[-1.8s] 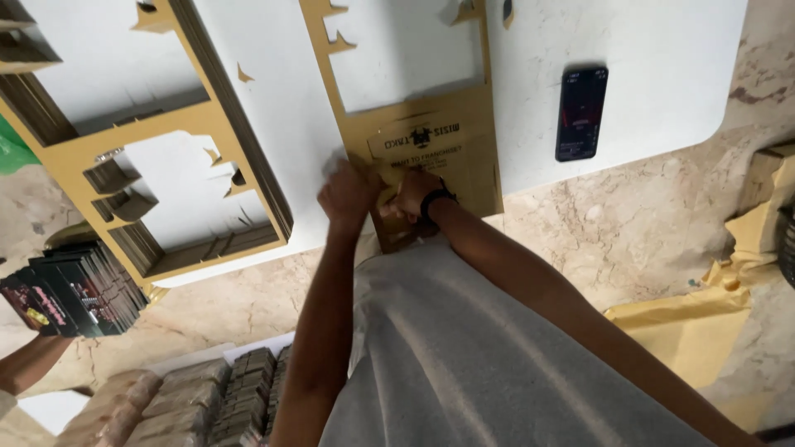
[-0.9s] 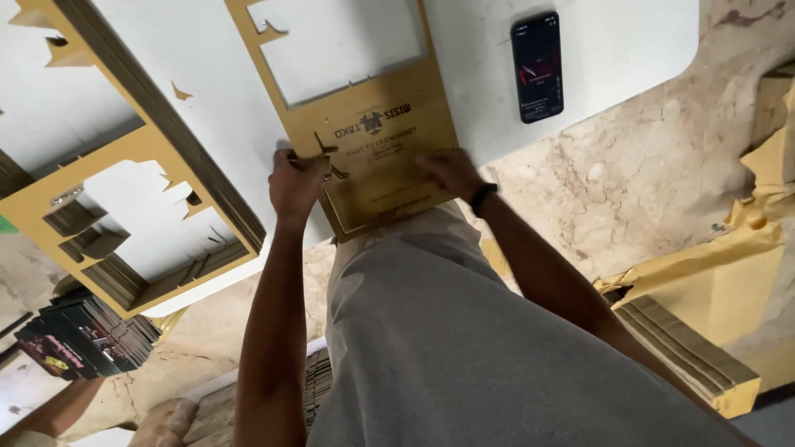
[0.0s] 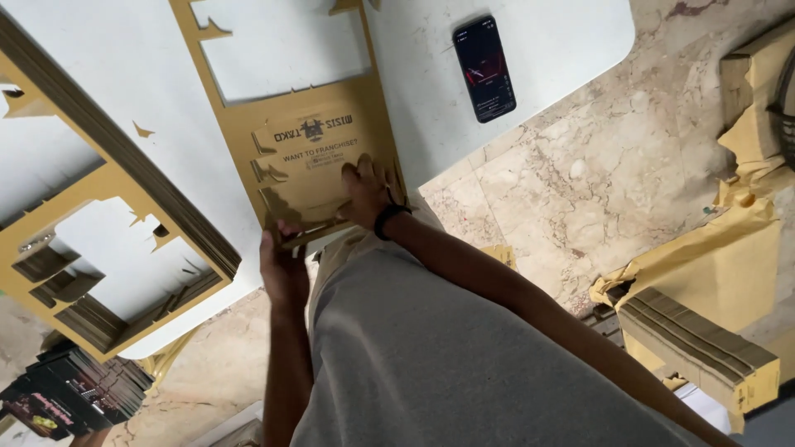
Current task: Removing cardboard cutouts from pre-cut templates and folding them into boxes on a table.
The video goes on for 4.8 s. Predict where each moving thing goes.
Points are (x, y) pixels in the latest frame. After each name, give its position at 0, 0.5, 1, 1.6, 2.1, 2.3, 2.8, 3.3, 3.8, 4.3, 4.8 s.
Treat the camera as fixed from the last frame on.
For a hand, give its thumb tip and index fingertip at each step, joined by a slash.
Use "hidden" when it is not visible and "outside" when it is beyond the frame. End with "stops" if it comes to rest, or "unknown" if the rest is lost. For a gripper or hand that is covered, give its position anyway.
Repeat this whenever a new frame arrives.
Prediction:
brown cardboard template frame: (301, 94) (298, 101) (296, 100) (303, 102) (292, 99) (296, 100) (279, 96) (295, 98) (293, 97) (291, 93) (288, 100)
printed cardboard box cutouts: (323, 161) (314, 163) (314, 162) (322, 172) (314, 169) (316, 167) (300, 159) (303, 160) (310, 162) (308, 156) (301, 160)
left hand: (262, 229)/(278, 227) (277, 238)/(293, 248) (295, 213)/(249, 208) (369, 178)/(366, 124) (355, 121)/(290, 86) (360, 116)/(281, 81) (350, 105)/(265, 83) (370, 132)/(289, 90) (365, 130)/(287, 92) stops
right hand: (338, 214)/(346, 176) (333, 212)/(340, 173) (407, 191)/(419, 199) (399, 204)/(402, 219) (368, 137)/(388, 122) (369, 114)/(377, 110) (364, 126)/(370, 145) (386, 146)/(386, 142) (372, 142)/(381, 142) (360, 153)/(391, 159) (361, 152)/(376, 165)

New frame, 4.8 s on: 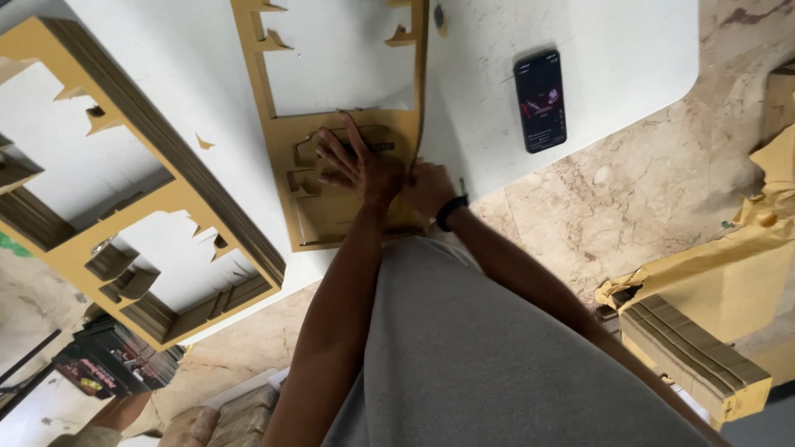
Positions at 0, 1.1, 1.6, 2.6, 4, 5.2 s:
brown cardboard template frame: (343, 119) (351, 119) (340, 118) (354, 112) (297, 339) outside
left hand: (411, 152)/(343, 116) (401, 168)/(349, 119) (396, 149)/(345, 117) (309, 139)/(281, 92) (249, 442)/(182, 441) outside
right hand: (408, 172)/(422, 187) (419, 170)/(422, 184) (408, 147)/(406, 163) (419, 129)/(421, 158) (376, 272)/(369, 233) (89, 330)/(42, 291)

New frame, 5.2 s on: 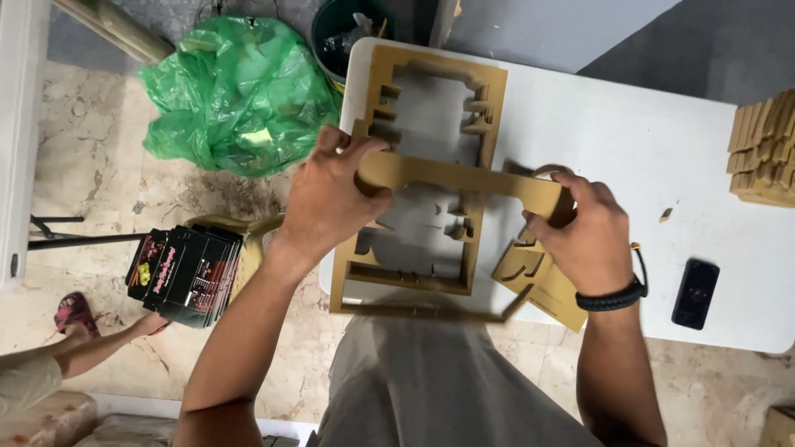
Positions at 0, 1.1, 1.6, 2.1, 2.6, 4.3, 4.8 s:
brown cardboard template frame: (460, 179) (425, 181) (423, 174) stops
printed cardboard box cutouts: (553, 276) (553, 276) (547, 264) (551, 266) (600, 277) hidden hidden
left hand: (380, 196)/(380, 151) (375, 191)/(371, 168) (435, 219)/(427, 178) (516, 285)/(504, 249) (587, 284)/(566, 276) outside outside
right hand: (529, 215)/(554, 178) (459, 202)/(476, 178) (562, 262)/(582, 251) (578, 308)/(589, 315) (643, 315)/(645, 304) unknown

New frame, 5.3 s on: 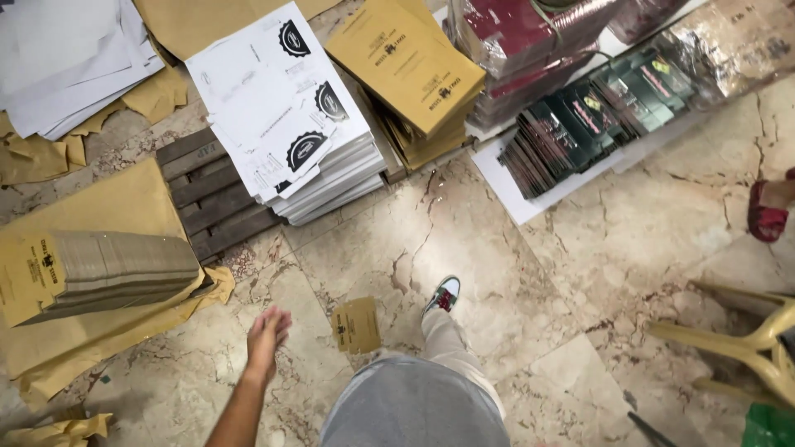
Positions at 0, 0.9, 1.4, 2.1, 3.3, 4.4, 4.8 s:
bunch of printed brown cardboard sheets: (405, 62) outside outside (412, 12) (452, 219) (627, 344) (670, 383)
left hand: (279, 320)/(283, 316) outside outside outside (444, 123)/(432, 109) (787, 299)/(757, 272) outside

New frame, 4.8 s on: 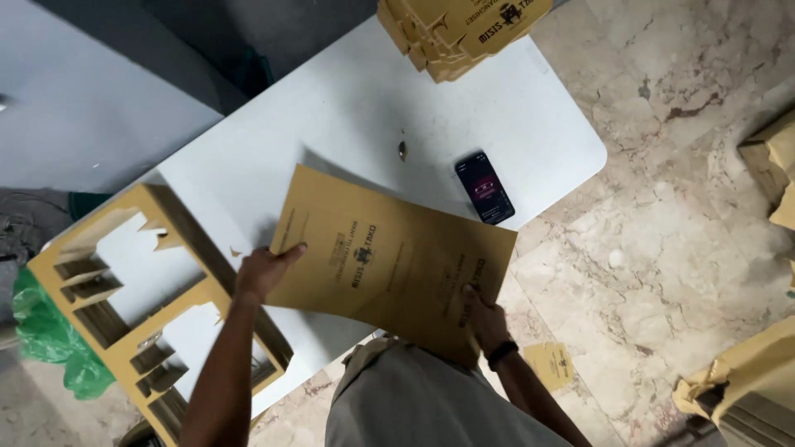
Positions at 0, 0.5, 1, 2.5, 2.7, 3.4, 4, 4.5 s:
bunch of printed brown cardboard sheets: (391, 263) (356, 214) (350, 198) (350, 198) (350, 198) (341, 213) (355, 200) (358, 196)
left hand: (310, 245)/(280, 262) (297, 152)/(257, 120) (355, 309)/(337, 305) (384, 416)/(389, 409) (388, 446)/outside (365, 336)/(345, 326) (351, 326)/(354, 331) (337, 331)/(342, 324)
right hand: (462, 285)/(468, 301) (405, 251)/(400, 267) (448, 260)/(451, 265) (511, 313)/(505, 314) (518, 342)/(508, 347) (485, 301)/(492, 282) (472, 277)/(471, 258) (457, 282)/(464, 261)

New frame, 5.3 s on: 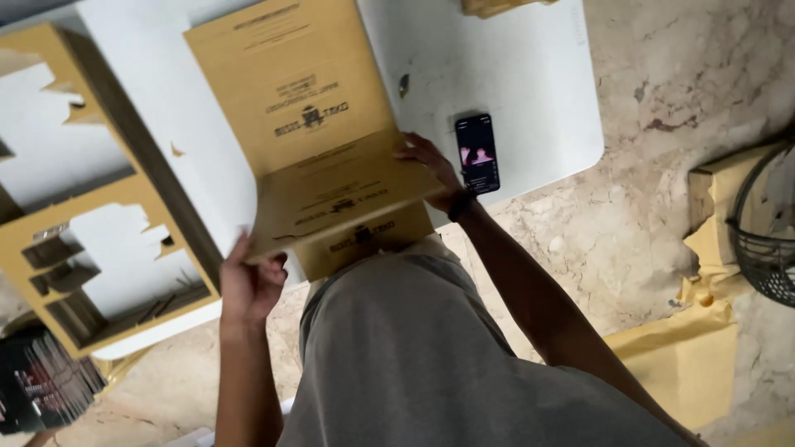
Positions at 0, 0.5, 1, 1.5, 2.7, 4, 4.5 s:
bunch of printed brown cardboard sheets: (325, 151) (309, 109) (326, 137) (325, 137) (328, 145) (326, 157) (328, 156)
left hand: (247, 227)/(271, 236) (255, 164)/(264, 165) (267, 175)/(273, 201) (271, 185)/(279, 205) (281, 242)/(282, 224) (301, 241)/(290, 242) (302, 238)/(296, 238)
right hand: (400, 171)/(396, 150) (368, 112)/(383, 116) (392, 143)/(403, 154) (385, 144)/(392, 152) (423, 187)/(419, 165) (281, 227)/(302, 233) (288, 218)/(302, 226)

